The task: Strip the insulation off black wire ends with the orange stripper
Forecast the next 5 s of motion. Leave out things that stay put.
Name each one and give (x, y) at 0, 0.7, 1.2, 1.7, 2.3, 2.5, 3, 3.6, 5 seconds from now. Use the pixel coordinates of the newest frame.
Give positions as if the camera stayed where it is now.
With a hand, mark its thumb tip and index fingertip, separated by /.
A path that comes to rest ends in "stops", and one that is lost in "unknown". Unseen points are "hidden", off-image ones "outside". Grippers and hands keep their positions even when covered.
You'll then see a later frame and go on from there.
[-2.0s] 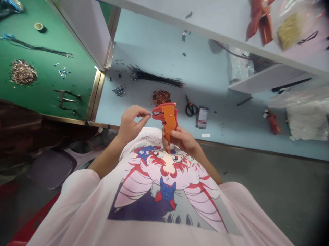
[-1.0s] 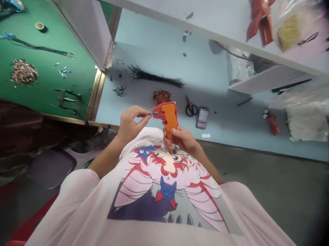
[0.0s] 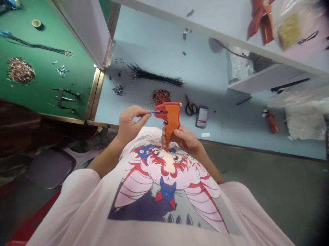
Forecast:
orange wire stripper: (172, 118) (170, 119) (169, 119) (177, 112) (168, 110) (172, 112) (168, 116) (168, 117) (172, 111)
short black wire piece: (152, 113) (152, 114) (151, 114) (148, 113) (151, 112) (156, 113) (158, 119) (159, 120) hidden
left hand: (149, 114)/(150, 114) (150, 115)/(151, 116) (149, 115)/(150, 116) (147, 114)/(148, 114) (149, 114)/(150, 113) (154, 115)/(155, 115) (159, 119)/(161, 116) (160, 119)/(161, 118) (154, 108)/(155, 109)
right hand: (174, 130)/(165, 134) (172, 131)/(164, 136) (169, 129)/(165, 137) (176, 126)/(168, 124) (164, 127)/(160, 122) (172, 128)/(163, 125) (171, 130)/(162, 131) (169, 127)/(165, 134) (168, 113)/(169, 115)

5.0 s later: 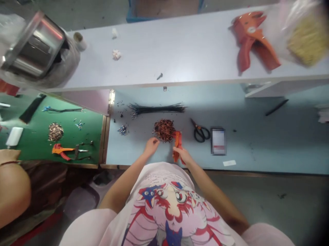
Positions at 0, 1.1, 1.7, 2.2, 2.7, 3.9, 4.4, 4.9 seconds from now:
orange wire stripper: (177, 146) (167, 159) (171, 159) (168, 159) (169, 153) (153, 148) stops
left hand: (159, 142)/(160, 143) (155, 174)/(156, 169) (164, 169)/(165, 167) (138, 153)/(136, 152) (127, 133)/(125, 132) (148, 127)/(148, 127) (156, 110)/(156, 106) (156, 112)/(157, 111)
right hand: (172, 149)/(175, 150) (159, 175)/(161, 162) (175, 167)/(176, 163) (174, 160)/(174, 157) (173, 158)/(174, 154) (160, 146)/(162, 144) (158, 148)/(159, 147) (158, 148)/(159, 148)

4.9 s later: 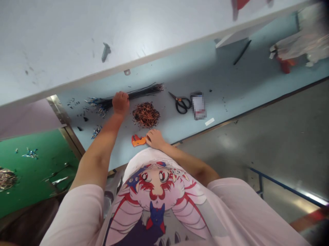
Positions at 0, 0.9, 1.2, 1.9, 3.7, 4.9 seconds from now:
thin black wire: hidden hidden hidden hidden (126, 154) (123, 135)
left hand: (127, 100)/(128, 98) (129, 100)/(129, 100) (128, 100)/(129, 101) (129, 99)/(130, 100) (126, 160)/(128, 156) (121, 155)/(124, 152)
right hand: (146, 139)/(147, 137) (155, 112)/(154, 112) (159, 95)/(157, 94) (150, 94)/(150, 95) unknown

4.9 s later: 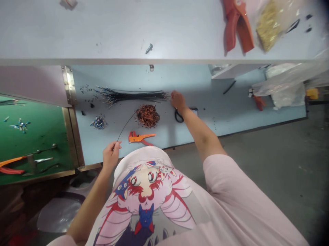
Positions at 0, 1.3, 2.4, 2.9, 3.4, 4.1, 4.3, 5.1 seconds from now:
thin black wire: hidden hidden (182, 95) (192, 94) (177, 130) (128, 137) (130, 135) (131, 134)
left hand: (118, 143)/(120, 143) (146, 99)/(147, 92) (144, 97)/(144, 98) (151, 101)/(146, 90) (155, 140)/(158, 135) (121, 146)/(123, 144) (121, 145)/(123, 143) (122, 143)/(124, 142)
right hand: (174, 96)/(172, 95) (170, 98)/(169, 98) (205, 94)/(202, 93) (228, 100)/(224, 95) (204, 116)/(203, 110) (159, 100)/(158, 101) (158, 100)/(157, 101) (156, 101)/(154, 100)

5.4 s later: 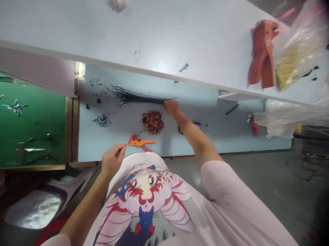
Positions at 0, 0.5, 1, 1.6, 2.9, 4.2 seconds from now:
orange wire stripper: (140, 143) (140, 143) (140, 143) (139, 143) (150, 181) (148, 186)
thin black wire: (134, 139) (139, 147) (129, 171) (118, 169) (115, 198) (109, 214)
left hand: (124, 148)/(126, 146) (127, 159)/(129, 156) (120, 182)/(122, 173) (119, 175)/(122, 165) (110, 203)/(113, 200) (107, 216)/(109, 216)
right hand: (167, 106)/(164, 106) (156, 135)/(151, 132) (143, 163)/(139, 164) (141, 150)/(141, 140) (144, 220)/(139, 206) (140, 228)/(137, 215)

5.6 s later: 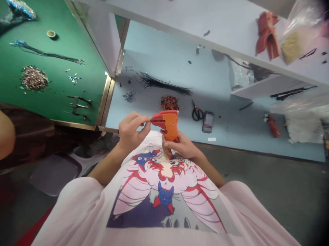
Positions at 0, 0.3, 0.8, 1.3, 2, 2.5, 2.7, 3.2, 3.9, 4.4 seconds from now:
orange wire stripper: (171, 127) (170, 123) (188, 110) (188, 105) (192, 108) (180, 116) (175, 121) (175, 124) stops
thin black wire: (151, 121) (151, 117) (159, 124) (162, 123) (145, 112) (158, 114) (157, 112) (153, 115) stops
left hand: (149, 122)/(151, 122) (149, 119)/(150, 120) (156, 126)/(158, 126) (160, 124)/(161, 127) (143, 115)/(143, 115) (154, 115)/(156, 115) (154, 115)/(157, 114) (151, 117)/(153, 116) stops
right hand: (163, 143)/(168, 147) (167, 141)/(164, 138) (166, 127)/(169, 123) (168, 120)/(171, 119) (182, 116)/(186, 112) (178, 132)/(171, 126) (176, 136)/(167, 133) (174, 141)/(166, 138) (169, 140)/(164, 139) (169, 140)/(166, 140)

